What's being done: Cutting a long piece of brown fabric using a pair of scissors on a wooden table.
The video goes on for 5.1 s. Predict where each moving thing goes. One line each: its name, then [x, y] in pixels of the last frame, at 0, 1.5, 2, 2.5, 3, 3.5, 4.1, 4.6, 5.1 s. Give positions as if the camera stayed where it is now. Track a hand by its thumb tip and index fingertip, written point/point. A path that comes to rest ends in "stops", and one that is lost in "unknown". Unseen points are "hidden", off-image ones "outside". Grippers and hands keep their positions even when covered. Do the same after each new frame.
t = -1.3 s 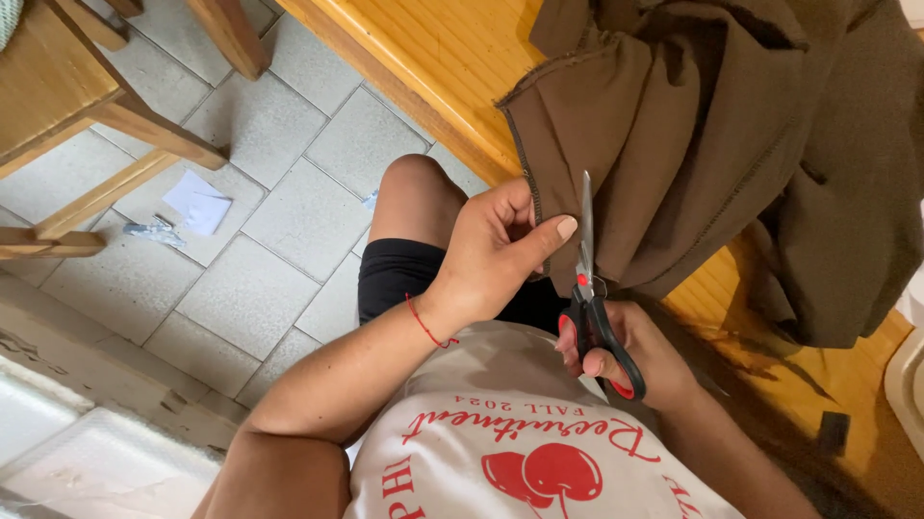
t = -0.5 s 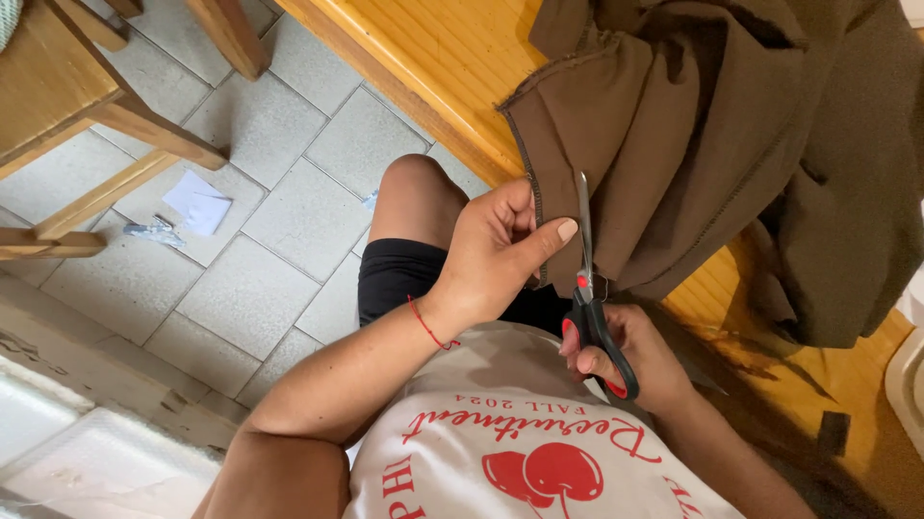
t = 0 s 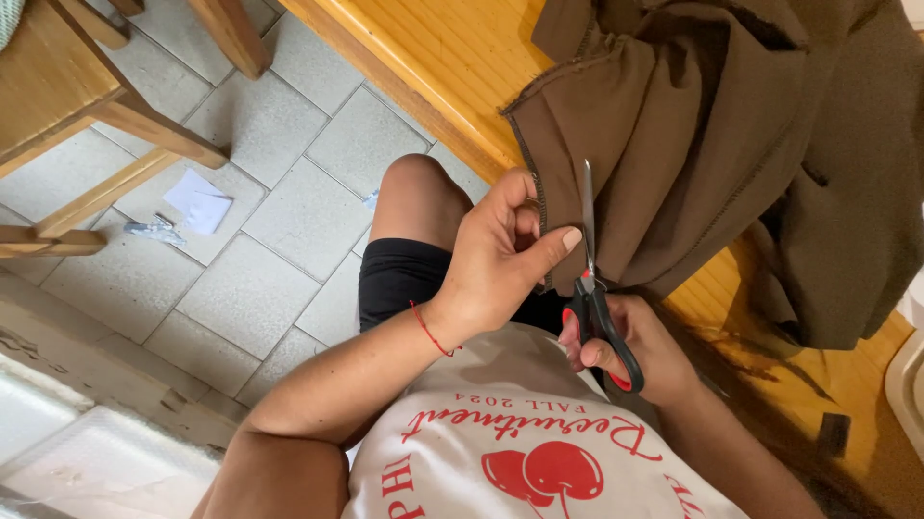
left hand: [572, 233]/[551, 219] [561, 256]/[538, 169] [555, 190]/[555, 165] [574, 224]/[561, 149] [572, 231]/[558, 149] [568, 230]/[554, 152] [574, 238]/[561, 162] stops
right hand: [574, 357]/[568, 347] [570, 348]/[581, 344] [572, 351]/[582, 350] [591, 371]/[580, 351] [590, 362]/[584, 345] [577, 356]/[584, 346] [584, 352]/[581, 339] stops

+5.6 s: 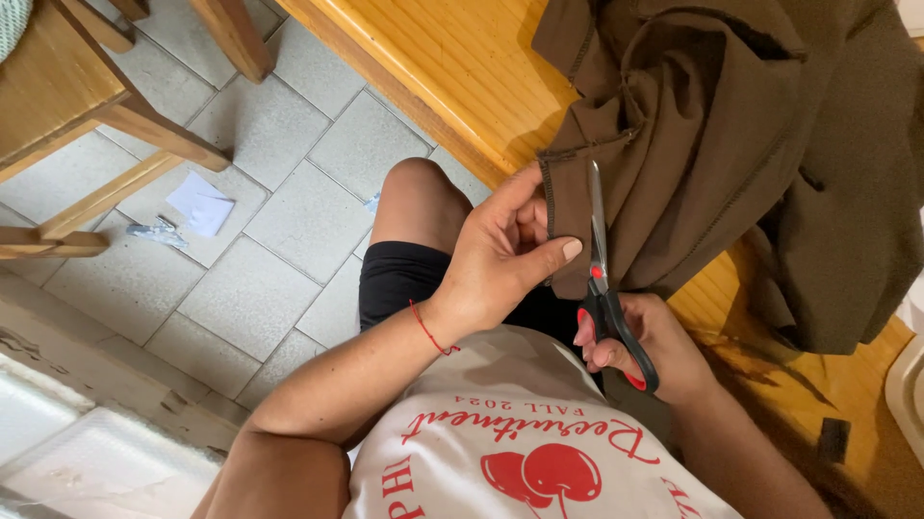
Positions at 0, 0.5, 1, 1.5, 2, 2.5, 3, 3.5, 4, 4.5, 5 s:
brown fabric garment: [744, 156] [743, 156] [745, 156] [746, 155] [744, 156] [783, 157] [779, 137] [775, 120] [776, 127] outside [697, 103]
black and red scissors: [598, 272] [598, 273] [601, 271] [604, 268] [597, 291] [659, 286] [784, 250] [617, 318] [645, 333] [920, 262] [623, 360]
left hand: [569, 245]/[562, 174] [571, 245]/[561, 170] [575, 256]/[560, 171] [577, 262]/[557, 173] [568, 166]/[583, 113] [661, 62]/[697, 20] unknown
right hand: [587, 357]/[584, 344] [580, 352]/[586, 343] [585, 353]/[583, 340] [582, 343]/[590, 338] [569, 364]/[582, 356] [633, 366]/[621, 362] [752, 345]/[694, 330] [606, 389]/[616, 389] [634, 412]/[627, 403] [850, 350]/[770, 323] [634, 439]/[642, 429]

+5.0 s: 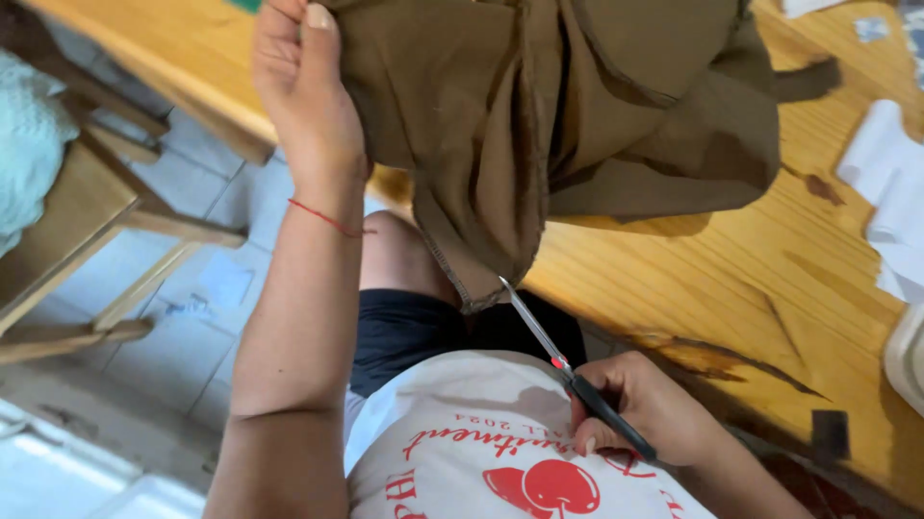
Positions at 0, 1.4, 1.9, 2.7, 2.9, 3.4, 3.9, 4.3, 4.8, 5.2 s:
brown fabric garment: [563, 108] [520, 160] [517, 160] [515, 161] [524, 158] [533, 156] stops
black and red scissors: [559, 362] [522, 336] [511, 319] [514, 329] [513, 332] [512, 324] [510, 327] [517, 328] stops
left hand: [326, 15]/[327, 22] [457, 280]/[437, 251] [454, 282]/[433, 256] [469, 298]/[444, 263] [467, 293]/[444, 266] [470, 287]/[448, 262] [473, 291]/[454, 268] [473, 292]/[454, 271] [479, 296]/[461, 272] [481, 296]/[461, 274]
right hand: [568, 441]/[587, 431] [529, 422]/[534, 393] [518, 411]/[526, 375] [508, 414]/[520, 388] [509, 420]/[519, 389] [507, 408]/[519, 376] [506, 418]/[512, 384] [505, 414]/[518, 387] [500, 414]/[514, 389] [500, 406]/[515, 385]

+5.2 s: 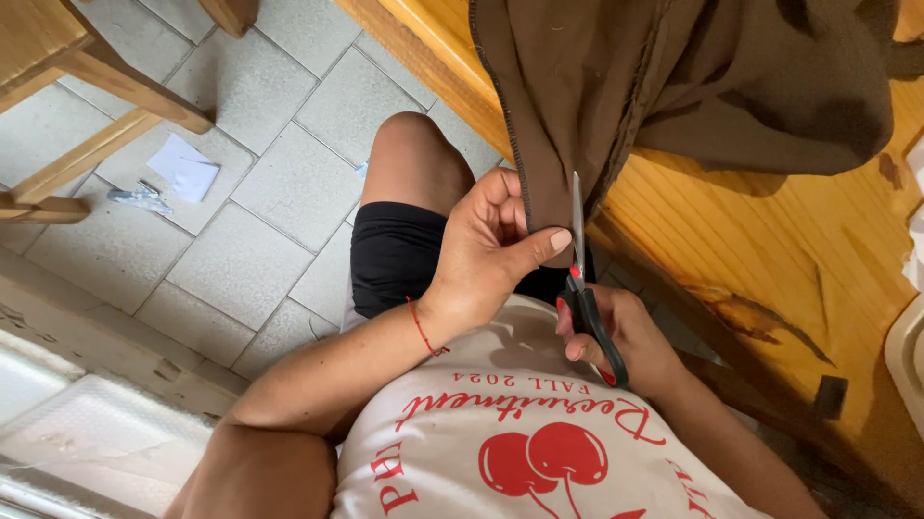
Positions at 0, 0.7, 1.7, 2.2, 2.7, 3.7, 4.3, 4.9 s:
left hand: [561, 234]/[542, 207] [562, 230]/[546, 186] [553, 234]/[525, 170] [546, 190]/[548, 177] [567, 211]/[555, 161] [563, 219]/[551, 144] [563, 226]/[549, 149] [564, 230]/[550, 151]
right hand: [557, 351]/[560, 331] [567, 366]/[563, 334] [562, 359]/[565, 337] [553, 352]/[565, 339] [557, 356]/[567, 340] [563, 362]/[576, 348] [576, 361]/[578, 338] [571, 353]/[584, 335]

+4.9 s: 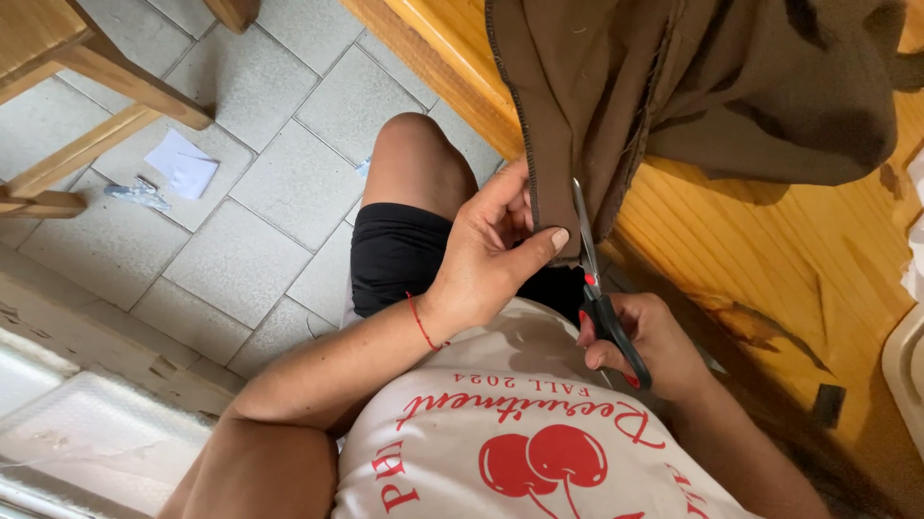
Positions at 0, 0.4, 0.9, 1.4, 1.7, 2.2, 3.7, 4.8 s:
left hand: [568, 235]/[556, 155] [551, 186]/[561, 168] [566, 216]/[568, 184] [573, 229]/[570, 209] [576, 232]/[570, 215] [586, 236]/[583, 205] [592, 252]/[592, 177] [587, 258]/[574, 149]
right hand: [573, 357]/[586, 339] [570, 356]/[588, 341] [573, 363]/[578, 343] [578, 358]/[578, 336] [573, 351]/[580, 336] [573, 350]/[584, 337] [579, 352]/[584, 330] [593, 354]/[582, 339]

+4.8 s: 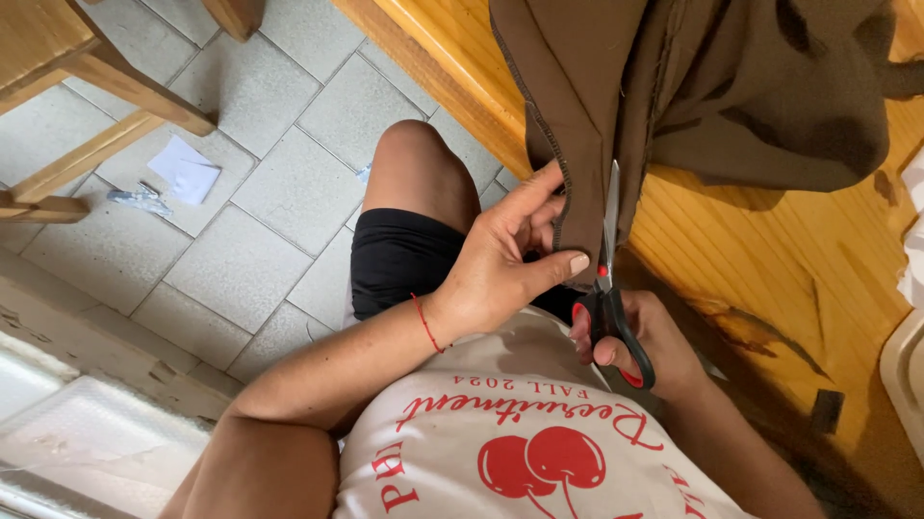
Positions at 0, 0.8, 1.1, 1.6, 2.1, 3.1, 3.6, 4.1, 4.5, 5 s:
left hand: [587, 262]/[575, 154] [577, 213]/[569, 200] [580, 228]/[577, 212] [572, 231]/[573, 191] [569, 228]/[570, 176] [578, 233]/[571, 149] [584, 236]/[575, 144] [582, 236]/[573, 142] [576, 237]/[567, 146] [574, 237]/[566, 143]
right hand: [593, 359]/[581, 342] [568, 345]/[576, 330] [576, 353]/[573, 331] [575, 348]/[577, 334] [577, 361]/[569, 335] [580, 350]/[580, 331] [579, 355]/[573, 338] [572, 345]/[573, 336] stops

